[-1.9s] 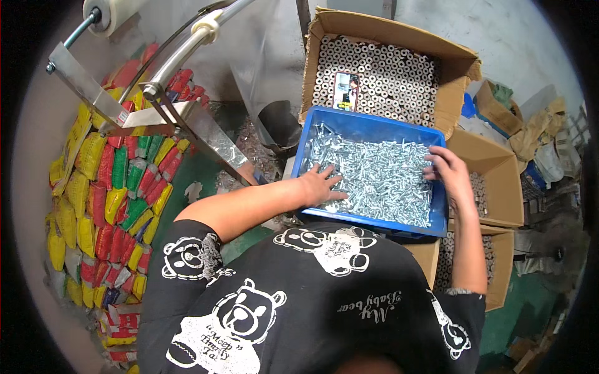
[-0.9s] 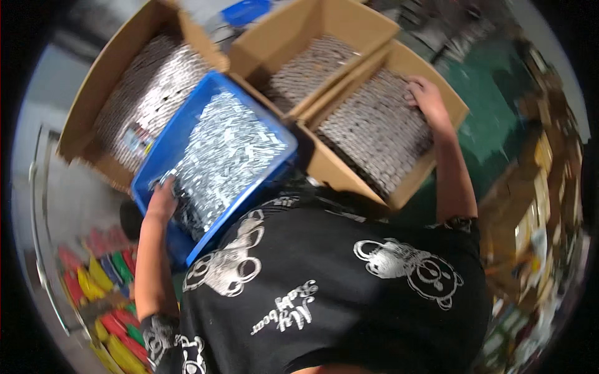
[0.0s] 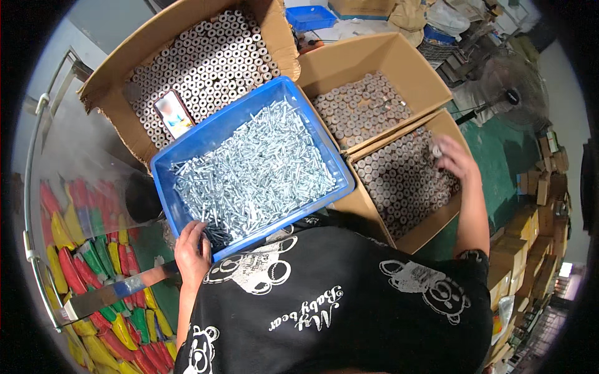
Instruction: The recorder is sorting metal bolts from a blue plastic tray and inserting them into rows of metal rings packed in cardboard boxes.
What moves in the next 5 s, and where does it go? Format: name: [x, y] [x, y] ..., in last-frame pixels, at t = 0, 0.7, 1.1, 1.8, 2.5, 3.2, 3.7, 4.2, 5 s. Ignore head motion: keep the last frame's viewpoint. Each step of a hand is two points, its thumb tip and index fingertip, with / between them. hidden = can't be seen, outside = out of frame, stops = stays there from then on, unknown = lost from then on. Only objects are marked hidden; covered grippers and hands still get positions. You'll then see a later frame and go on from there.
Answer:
handful of metal rings: [436, 151] [390, 132] [367, 124] hidden hidden hidden hidden hidden hidden
handful of silver bolts: hidden hidden hidden hidden hidden hidden [267, 125] [230, 147] [147, 162]
left hand: [201, 238]/[202, 226] [196, 248]/[197, 234] [209, 243]/[207, 230] [219, 229]/[217, 231] [215, 228]/[214, 223] [206, 228]/[206, 221] [211, 227]/[211, 222] [215, 225]/[215, 225] [220, 229]/[219, 225]
right hand: [441, 143]/[434, 137] [379, 136]/[380, 134] [368, 125]/[370, 122] [279, 63]/[283, 56] [187, 157]/[181, 146] [273, 141]/[272, 141] [264, 123]/[264, 122] [223, 151]/[231, 141] [145, 168]/[143, 157]

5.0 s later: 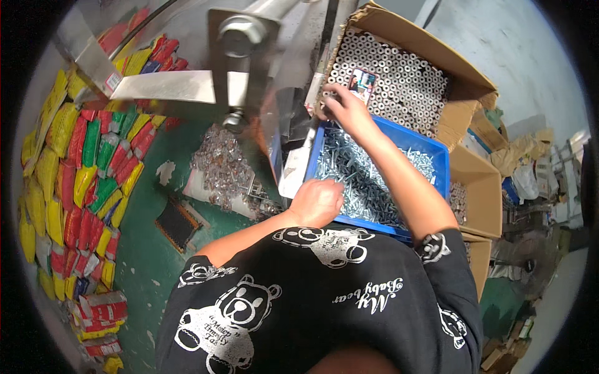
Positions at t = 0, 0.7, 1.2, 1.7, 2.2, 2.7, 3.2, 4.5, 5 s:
handful of metal rings: hidden hidden hidden [456, 276] [443, 249] [431, 227] hidden [411, 119] [368, 107]
left hand: [339, 198]/[338, 194] [324, 183]/[329, 179] [323, 191]/[328, 186] [313, 199]/[320, 194] [314, 198]/[319, 193] [324, 200]/[328, 195] [328, 201]/[332, 194] [332, 201]/[329, 203] [341, 199]/[336, 200]
right hand: [326, 100]/[326, 90] [447, 286]/[447, 288] [433, 297]/[431, 299] [462, 275]/[456, 273] [429, 226]/[430, 220] [432, 232]/[432, 226] [439, 221]/[440, 221] [412, 119]/[413, 116] [400, 126]/[407, 121]

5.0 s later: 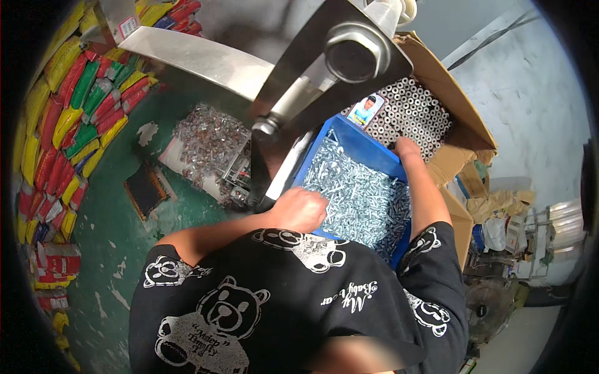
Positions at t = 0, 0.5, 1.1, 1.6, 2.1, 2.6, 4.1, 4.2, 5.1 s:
handful of metal rings: [368, 127] [314, 101] hidden hidden hidden hidden hidden hidden hidden
handful of silver bolts: hidden hidden hidden [374, 187] [367, 169] [350, 153] hidden hidden hidden
left hand: [321, 212]/[316, 211] [320, 208]/[317, 206] [313, 199]/[314, 196] [313, 198]/[314, 193] [318, 205]/[314, 202] [321, 212]/[319, 211] [302, 196]/[307, 193] [302, 197]/[307, 193] [297, 207]/[302, 203]
right hand: [391, 152]/[399, 149] [312, 88]/[311, 87] [368, 207]/[365, 200] [373, 192]/[373, 185] [365, 159]/[361, 164] [348, 149]/[349, 150] [390, 316]/[388, 316] [389, 317]/[387, 317] [405, 245]/[406, 243]

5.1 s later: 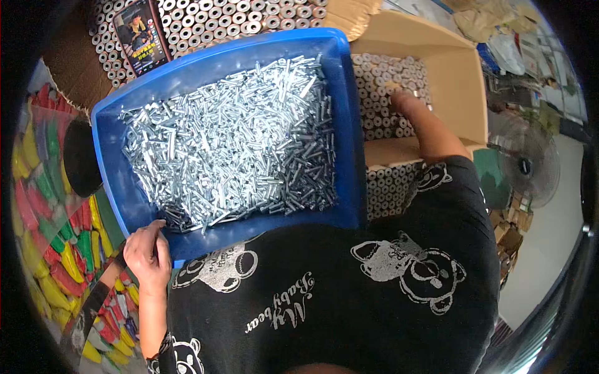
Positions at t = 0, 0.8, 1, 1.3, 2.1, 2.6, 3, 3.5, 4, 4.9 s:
handful of metal rings: hidden [387, 110] [412, 71] hidden hidden hidden hidden hidden hidden hidden
handful of silver bolts: hidden hidden hidden hidden hidden hidden [258, 116] [236, 112] [214, 112] hidden
left hand: [156, 233]/[158, 224] [167, 235]/[167, 226] [165, 228]/[164, 222] [174, 221]/[172, 220] [171, 217]/[172, 211] [162, 212]/[162, 202] [161, 215]/[161, 204] [170, 210]/[170, 207] [184, 218]/[182, 216] [154, 213]/[154, 201]
right hand: [392, 107]/[393, 102] [385, 108]/[390, 106] [411, 64]/[401, 69] outside [105, 103]/[110, 80] [270, 135]/[263, 119] [263, 119]/[261, 114] [229, 109]/[238, 110] [197, 110]/[211, 112] [434, 155]/[426, 145]

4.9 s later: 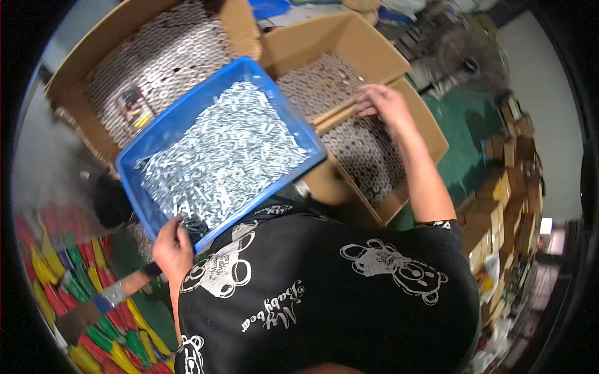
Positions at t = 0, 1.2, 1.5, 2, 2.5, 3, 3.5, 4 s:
handful of metal rings: hidden hidden hidden [342, 90] [272, 95] [137, 132] hidden hidden
left hand: [179, 230]/[178, 219] [185, 244]/[185, 234] [184, 242]/[184, 233] [193, 238]/[190, 230] [198, 227]/[196, 230] [199, 220]/[199, 223] [191, 220]/[191, 216] [183, 221]/[183, 215]
right hand: [374, 91]/[366, 90] [381, 79]/[379, 83] [353, 100]/[354, 97] [345, 92]/[346, 90] [242, 54]/[245, 45] [131, 139]/[147, 129] [240, 138]/[227, 130] [247, 144]/[247, 141]

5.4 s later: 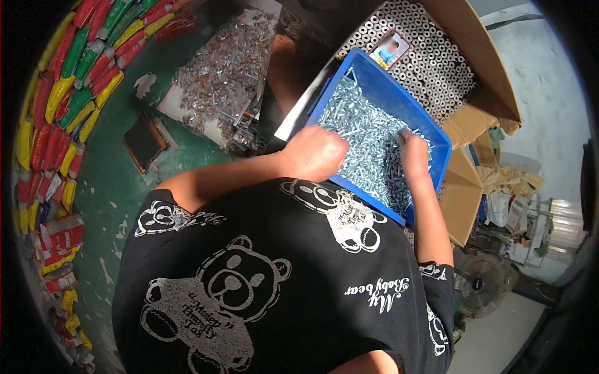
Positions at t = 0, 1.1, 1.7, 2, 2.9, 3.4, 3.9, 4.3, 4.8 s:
handful of metal rings: hidden hidden hidden [401, 275] hidden hidden hidden [411, 158] hidden
left hand: [337, 157]/[331, 156] [327, 149]/[326, 143] [314, 135]/[320, 131] [315, 141]/[321, 138] [300, 148]/[306, 146] [302, 147]/[303, 143] [299, 142]/[302, 140] [300, 145]/[305, 144] [312, 150]/[315, 145]
right hand: [394, 136]/[396, 136] [431, 163]/[427, 155] [398, 273]/[396, 272] [396, 276]/[394, 276] [400, 161]/[404, 155] [390, 140]/[384, 137] [379, 146]/[378, 145] [411, 150]/[404, 152] [403, 160]/[402, 161]

